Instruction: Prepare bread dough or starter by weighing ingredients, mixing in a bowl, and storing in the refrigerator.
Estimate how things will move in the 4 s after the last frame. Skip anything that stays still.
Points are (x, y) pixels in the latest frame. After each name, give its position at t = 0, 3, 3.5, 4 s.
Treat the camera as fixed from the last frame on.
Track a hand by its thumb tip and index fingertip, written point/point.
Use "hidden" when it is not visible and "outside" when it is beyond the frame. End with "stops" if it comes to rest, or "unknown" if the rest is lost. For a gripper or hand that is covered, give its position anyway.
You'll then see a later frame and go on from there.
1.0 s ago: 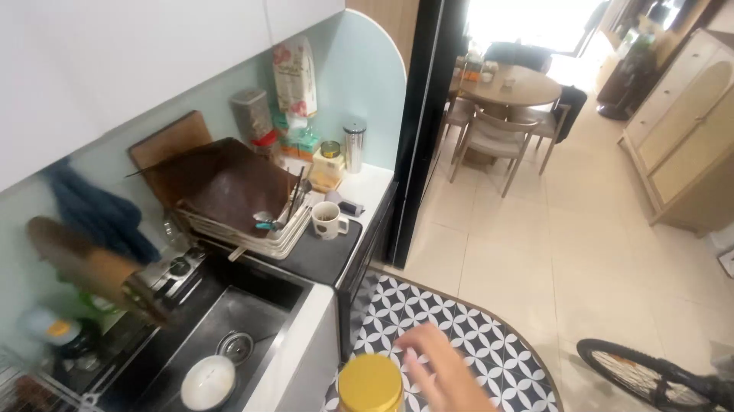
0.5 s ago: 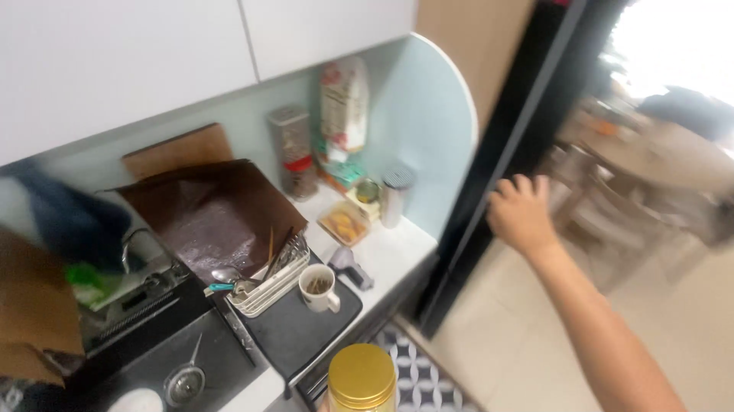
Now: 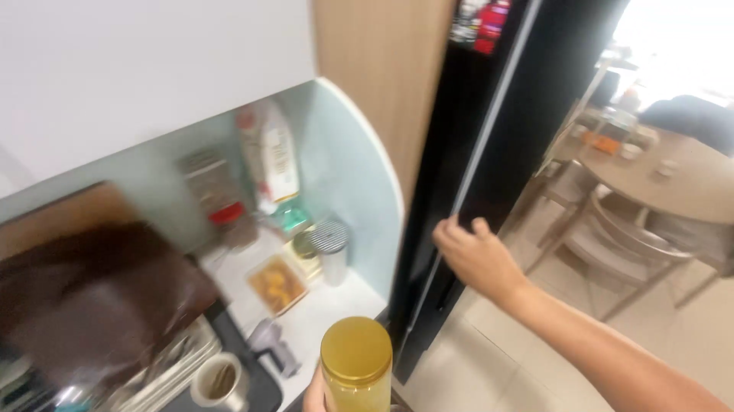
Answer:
right hand: (456, 251)/(452, 231) outside outside outside

